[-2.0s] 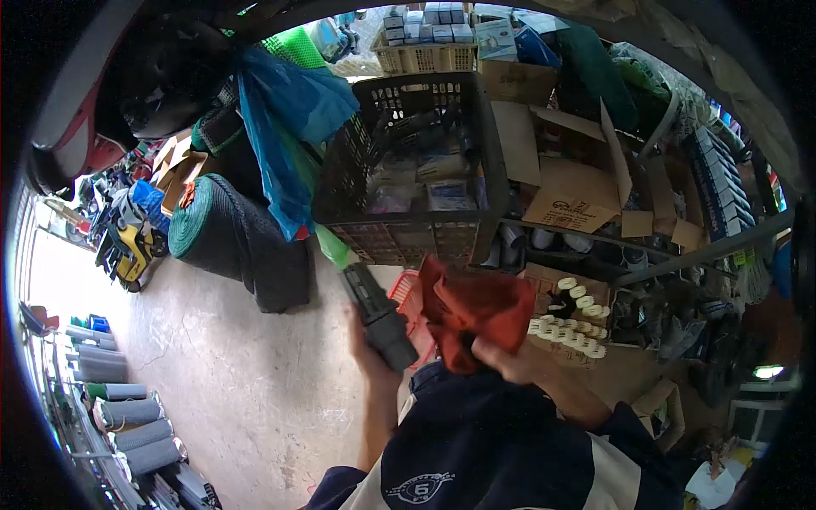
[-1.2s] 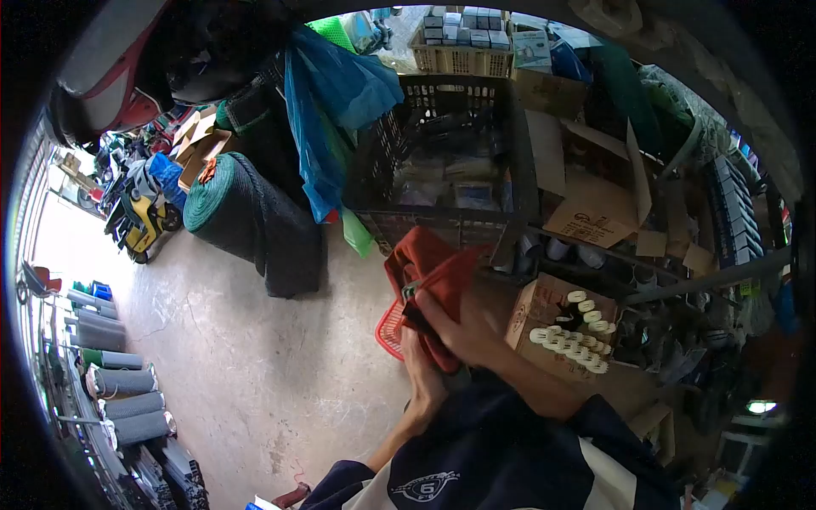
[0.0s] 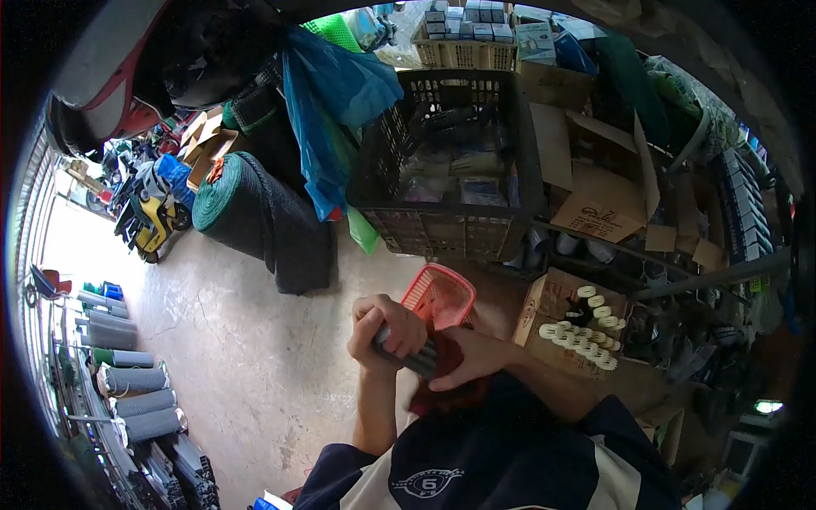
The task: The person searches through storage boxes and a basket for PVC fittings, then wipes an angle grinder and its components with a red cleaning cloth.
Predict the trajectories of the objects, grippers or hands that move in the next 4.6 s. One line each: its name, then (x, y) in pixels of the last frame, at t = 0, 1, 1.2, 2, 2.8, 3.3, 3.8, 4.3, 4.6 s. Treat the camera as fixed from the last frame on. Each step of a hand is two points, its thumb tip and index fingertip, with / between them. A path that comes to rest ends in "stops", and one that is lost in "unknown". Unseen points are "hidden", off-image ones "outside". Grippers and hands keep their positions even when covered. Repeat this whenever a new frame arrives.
red cleaning cloth: (449, 380) (434, 385) (419, 340) (472, 357) (543, 361) (592, 387) (642, 382) (652, 377) (648, 391)
gray slotted PVC foot valve: (408, 353) (378, 337) (380, 321) (369, 286) hidden hidden (648, 365) (652, 363) (654, 361)
left hand: (373, 307)/(389, 335) (319, 297)/(344, 288) (352, 303)/(358, 296) (352, 290)/(379, 272) (521, 370)/(525, 344) (571, 397)/(586, 375) (626, 367)/(647, 363) (646, 400)/(644, 393) (637, 412)/(642, 399)
right hand: (435, 386)/(415, 351) (407, 368)/(391, 360) (402, 360)/(396, 332) (473, 335)/(469, 311) (551, 369)/(556, 331) (597, 406)/(609, 377) (631, 404)/(634, 389) (659, 383)/(666, 373) (649, 414)/(662, 393)

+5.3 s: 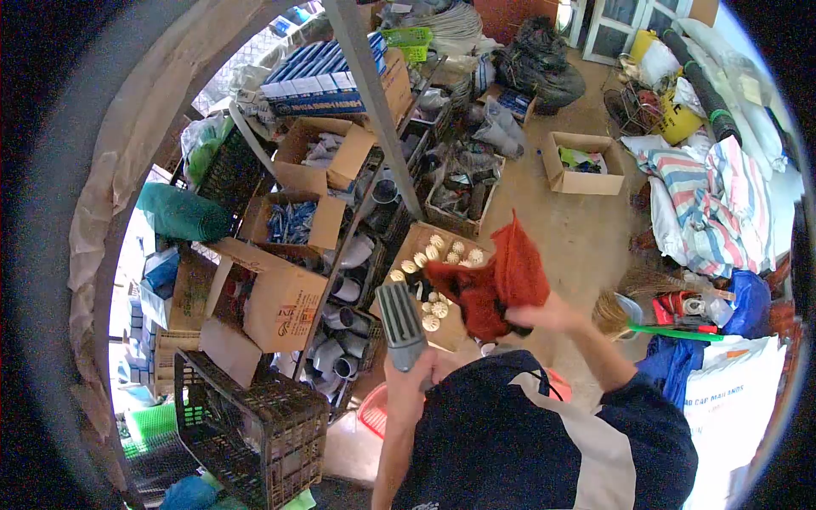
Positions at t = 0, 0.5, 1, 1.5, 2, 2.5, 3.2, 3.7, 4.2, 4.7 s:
red cleaning cloth: (495, 283) (430, 288) (423, 300) (457, 343) (471, 306) (403, 340) (356, 383) (389, 410) (402, 393) (492, 339)
gray slotted PVC foot valve: (402, 328) (430, 350) (425, 357) (452, 376) (464, 362) (418, 362) (368, 406) (353, 430) (341, 449) (346, 412)
left hand: (424, 348)/(422, 343) (414, 347)/(422, 327) (395, 351)/(422, 351) (440, 393)/(423, 366) (438, 363)/(470, 372) (445, 391)/(409, 373) (384, 433)/(363, 420) (369, 453)/(338, 441) (358, 468)/(321, 452) (363, 427)/(342, 417)
right hand: (504, 319)/(490, 278) (427, 296)/(426, 277) (426, 308)/(420, 271) (440, 324)/(432, 332) (487, 307)/(471, 315) (411, 351)/(400, 346) (362, 369)/(355, 369) (373, 386)/(371, 376) (415, 406)/(409, 386) (497, 334)/(495, 317)

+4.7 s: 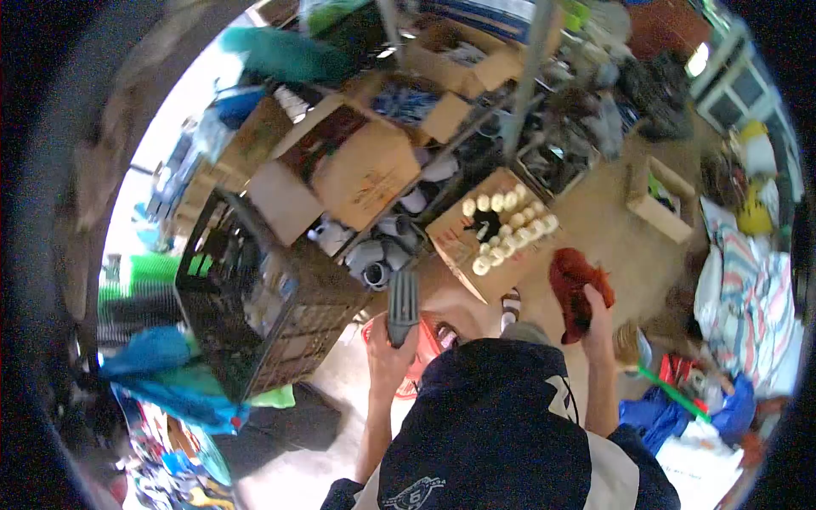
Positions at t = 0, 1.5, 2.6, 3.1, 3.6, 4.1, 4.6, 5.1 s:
red cleaning cloth: (578, 291) (647, 350) (596, 276) (541, 276) (590, 339) (578, 306) (513, 254) (493, 304)
gray slotted PVC foot valve: (402, 307) (494, 288) stops
gray slotted PVC foot valve: hidden hidden hidden hidden (234, 255) (233, 264) (216, 299) (504, 334)
left hand: (416, 330)/(394, 311) (498, 290)/(485, 277) (432, 349)/(422, 330) (225, 321)/(220, 312) (248, 281)/(236, 266) (261, 284)/(236, 264) (239, 315)/(228, 298) (513, 326)/(498, 301)
right hand: (588, 286)/(586, 271) (656, 335)/(655, 334) (614, 259)/(599, 249) (571, 267)/(558, 263) (625, 358)/(618, 334) (617, 314)/(607, 293) (565, 255)/(539, 228) (512, 326)/(505, 286)

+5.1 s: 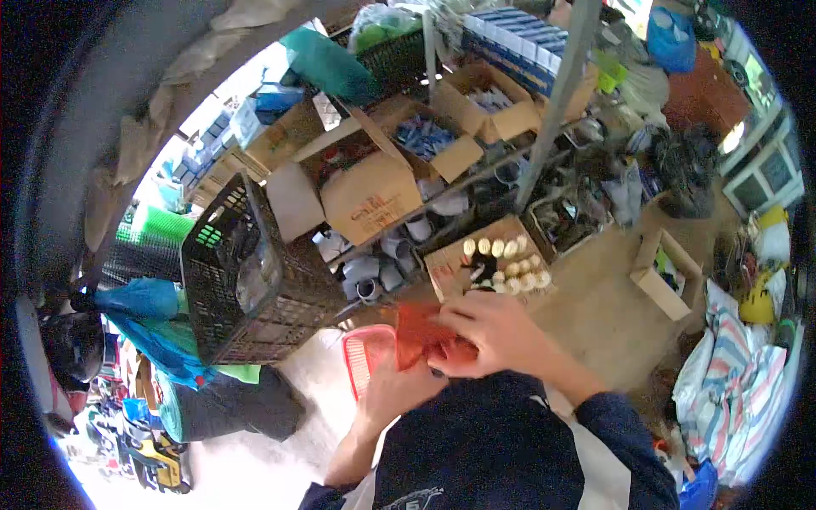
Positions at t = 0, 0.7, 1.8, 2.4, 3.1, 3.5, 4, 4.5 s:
red cleaning cloth: (427, 337) (471, 327) (485, 331) (513, 362) (530, 400) (528, 418) (522, 370) (542, 376)
gray slotted PVC foot valve: (436, 367) hidden (471, 356) (474, 384) (483, 405) (487, 419) (487, 371) (499, 410)
left hand: (450, 363)/(442, 337) (468, 355)/(455, 334) (481, 371)/(473, 341) (488, 408)/(480, 378) (477, 424)/(478, 388) (487, 442)/(496, 397) (475, 380)/(470, 350) (494, 438)/(515, 410)
right hand: (439, 360)/(443, 324) (490, 344)/(485, 329) (502, 361)/(504, 329) (518, 405)/(516, 369) (527, 433)/(502, 386) (516, 426)/(494, 389) (497, 397)/(491, 350) (514, 402)/(515, 358)

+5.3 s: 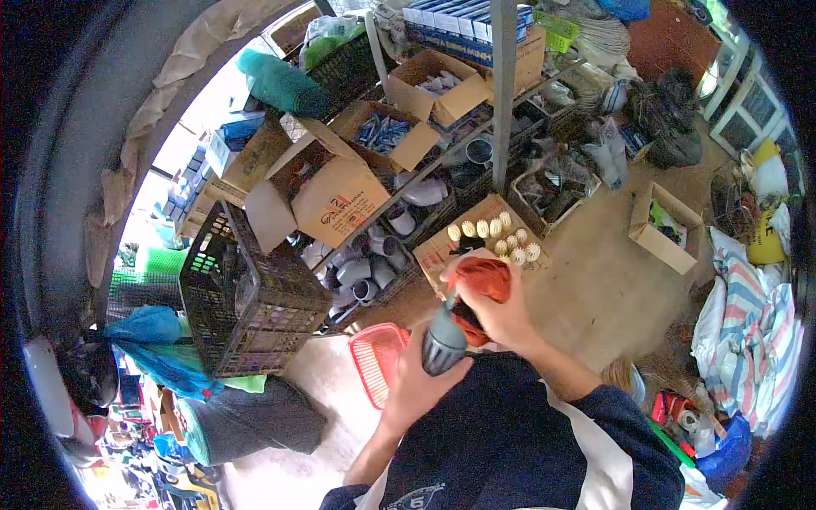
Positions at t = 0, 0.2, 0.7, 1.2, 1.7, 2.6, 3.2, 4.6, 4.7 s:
red cleaning cloth: (481, 291) (481, 294) (511, 258) (491, 291) (473, 308) (428, 340) (454, 341) (483, 318) (496, 330)
gray slotted PVC foot valve: (444, 342) (448, 350) (430, 329) (463, 328) (429, 317) hidden hidden (440, 334) (442, 334)
left hand: (457, 357)/(425, 324) (469, 379)/(462, 349) (462, 357)/(450, 354) (492, 377)/(480, 353) (450, 355)/(445, 340) (444, 339)/(468, 323) (416, 350)/(419, 317) (431, 321)/(435, 296) (434, 305)/(447, 281)
right hand: (448, 284)/(451, 270) (456, 284)/(450, 285) (508, 255)/(484, 243) (478, 349)/(446, 300) (457, 335)/(448, 278) (448, 393)/(426, 338) (472, 362)/(457, 321) (504, 332)/(493, 301) (494, 340)/(477, 320)

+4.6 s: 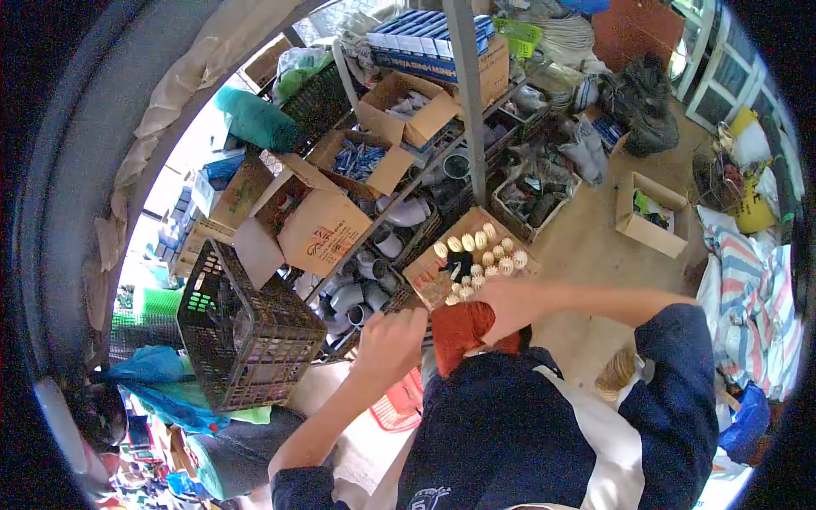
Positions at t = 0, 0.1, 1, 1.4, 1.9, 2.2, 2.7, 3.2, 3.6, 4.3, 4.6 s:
red cleaning cloth: (467, 331) (480, 341) (446, 340) (479, 317) (444, 336) (431, 347) (466, 351) (434, 316) (454, 341) (463, 394) (483, 411)
gray slotted PVC foot valve: (427, 351) (428, 351) (389, 322) (346, 341) (379, 339) (397, 337) (425, 334) (420, 356) (408, 342) (435, 383) (450, 405)
left hand: (418, 340)/(419, 315) (417, 324)/(426, 300) (425, 346)/(418, 329) (393, 349)/(381, 335) (451, 364)/(441, 346) (425, 359)/(415, 347) (417, 338)/(423, 323) (436, 366)/(430, 366) (397, 334)/(402, 319) (414, 397)/(426, 370) (432, 409)/(441, 386)
right hand: (488, 343)/(475, 313) (478, 351)/(462, 334) (446, 361)/(439, 347) (496, 319)/(480, 308) (462, 350)/(436, 319) (450, 353)/(442, 322) (458, 361)/(449, 346) (440, 313)/(424, 306) (451, 349)/(449, 334) (485, 400)/(471, 362) (509, 413)/(497, 381)

